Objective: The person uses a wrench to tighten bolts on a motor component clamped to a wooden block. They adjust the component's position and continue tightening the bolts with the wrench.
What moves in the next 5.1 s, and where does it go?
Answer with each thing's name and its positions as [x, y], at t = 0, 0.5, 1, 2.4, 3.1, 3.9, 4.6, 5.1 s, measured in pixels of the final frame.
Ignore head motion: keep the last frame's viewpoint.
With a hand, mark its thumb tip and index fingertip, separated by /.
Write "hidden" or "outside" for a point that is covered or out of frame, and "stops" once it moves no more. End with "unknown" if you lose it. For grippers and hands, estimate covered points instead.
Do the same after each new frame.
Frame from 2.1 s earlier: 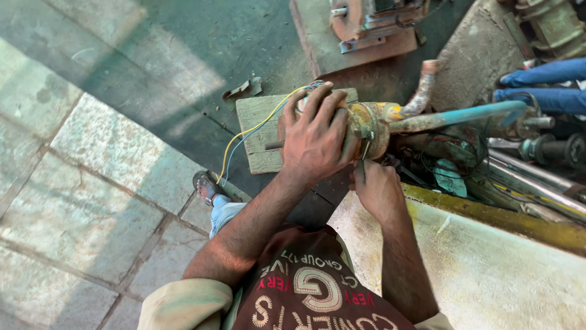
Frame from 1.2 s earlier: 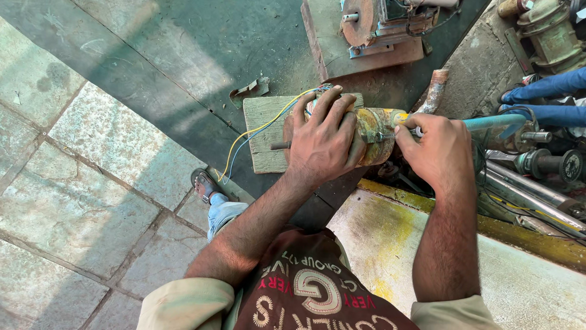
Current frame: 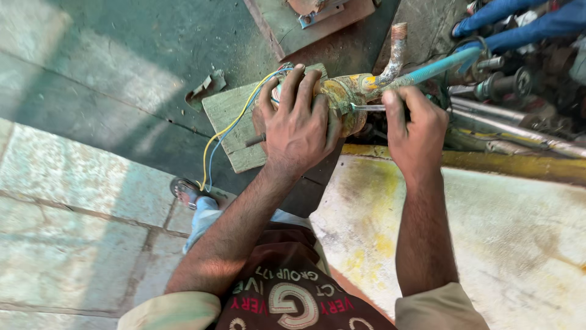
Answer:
small silver wrench: [374, 108] [370, 101] [365, 118] [360, 125] [378, 118] [369, 102] [340, 127] [377, 111]
rusty yellow pump motor with blue hose: [320, 110] [313, 124] [317, 125] [321, 120] stops
right hand: [386, 94]/[390, 96] [364, 79]/[376, 82] [374, 114]/[383, 121] [363, 137]/[371, 138] [390, 111]/[389, 109] [375, 90]/[377, 91] [334, 147]/[341, 157] [388, 101]/[384, 103]

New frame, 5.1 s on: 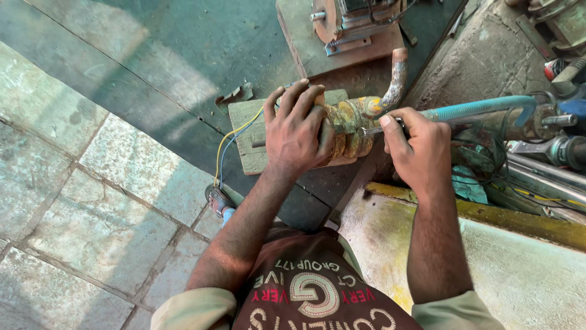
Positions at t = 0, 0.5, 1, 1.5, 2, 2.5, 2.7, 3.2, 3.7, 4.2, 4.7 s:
small silver wrench: [377, 129] [384, 107] [361, 130] [343, 146] [384, 134] [384, 111] [360, 132] [347, 152] [380, 118] [351, 143] [345, 152]
right hand: [386, 119]/[385, 122] [374, 101]/[377, 101] [361, 142]/[365, 149] [342, 165]/[344, 168] [392, 127]/[391, 124] [376, 104]/[382, 110] [364, 140]/[370, 158] [348, 169]/[349, 171] [373, 117]/[378, 117] [351, 161]/[354, 175] [345, 172]/[345, 175]

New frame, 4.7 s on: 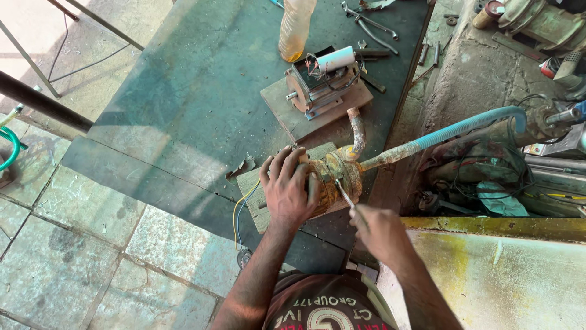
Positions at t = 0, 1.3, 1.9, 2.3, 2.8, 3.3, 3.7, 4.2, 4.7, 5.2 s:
small silver wrench: [346, 197] [347, 190] [352, 173] [342, 153] [347, 190] [359, 182] [360, 155] [357, 164] [355, 172] [352, 179]
right hand: [351, 215]/[354, 217] [350, 213]/[357, 219] [359, 170]/[366, 173] [344, 155]/[350, 151] [348, 213]/[352, 216] [366, 184]/[369, 179] [357, 159]/[363, 157] [343, 146]/[347, 134] [339, 146]/[337, 120] [364, 192]/[373, 201]

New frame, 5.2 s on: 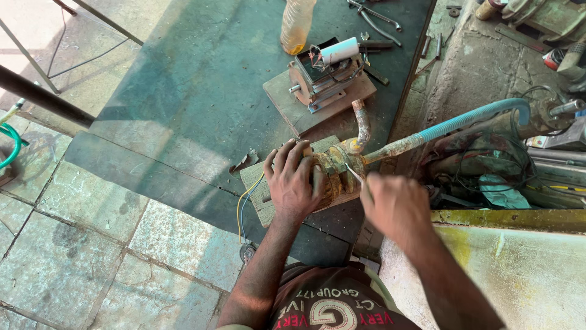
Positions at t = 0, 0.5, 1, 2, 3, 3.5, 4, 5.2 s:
small silver wrench: [354, 174] [351, 193] [361, 152] [350, 183] hidden hidden hidden [359, 144]
right hand: [366, 187]/[375, 195] [360, 215]/[364, 216] [360, 153]/[361, 151] [356, 205]/[361, 211] [350, 147]/[351, 126] [344, 138]/[337, 117] [360, 155]/[362, 160] [360, 148]/[364, 147]

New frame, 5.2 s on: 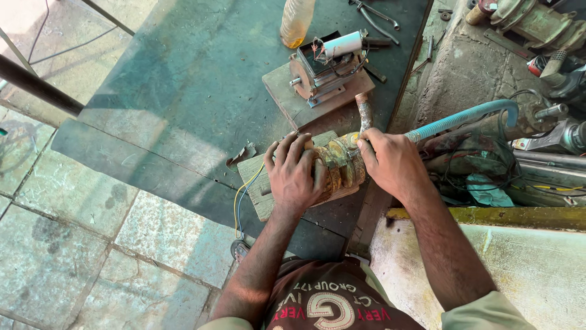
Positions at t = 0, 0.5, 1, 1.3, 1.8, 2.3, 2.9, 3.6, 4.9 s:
small silver wrench: [360, 138] [355, 159] [351, 176] [345, 189] [359, 154] [352, 166] [328, 163] [323, 153] [306, 151]
rusty yellow pump motor with blue hose: [323, 168] [323, 166] [322, 168] [323, 172] [322, 171] [323, 168] [347, 170] [343, 172] [341, 158]
left hand: [317, 160]/[312, 154] [317, 160]/[312, 153] [317, 161]/[313, 153] [317, 161]/[314, 154] [316, 161]/[311, 153] [325, 174]/[321, 148] [326, 161]/[325, 157] [324, 152]/[316, 162] [310, 152]/[305, 148]
right hand: [361, 141]/[364, 141] [355, 136]/[357, 131] [356, 194]/[362, 203] [349, 204]/[355, 212] [368, 156]/[368, 154] [360, 164]/[357, 162] [385, 171]/[377, 164] [393, 169]/[386, 171] [333, 63]/[327, 57]

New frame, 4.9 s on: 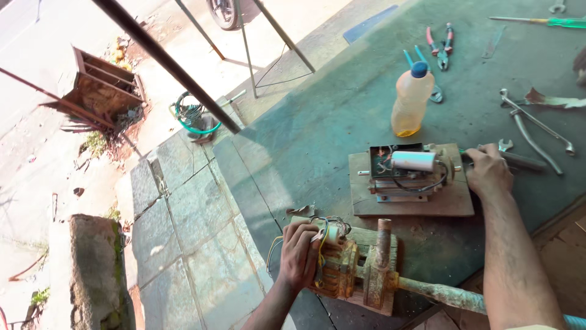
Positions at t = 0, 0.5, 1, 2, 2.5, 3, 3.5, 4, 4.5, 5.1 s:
small silver wrench: [317, 237] [316, 230] [330, 270] [339, 260] [341, 281] [341, 267] stops
rusty yellow pump motor with blue hose: [348, 266] [331, 267] [315, 291] [316, 279] [327, 281] [328, 275] stops
left hand: [318, 240]/[319, 234] [314, 237]/[313, 231] [319, 271]/[326, 255] [331, 261]/[332, 252] [328, 281]/[333, 270] [329, 273]/[331, 264] [330, 273]/[331, 265] [331, 271]/[330, 263] [331, 270]/[333, 259] [330, 269]/[328, 262]
right hand: [469, 161]/[465, 152] [512, 198]/[523, 190] outside [328, 316]/[335, 315] [349, 306]/[354, 304] [349, 296]/[350, 293] [351, 293]/[351, 290] [354, 292]/[358, 293] [355, 291]/[365, 298] [352, 292]/[370, 305]

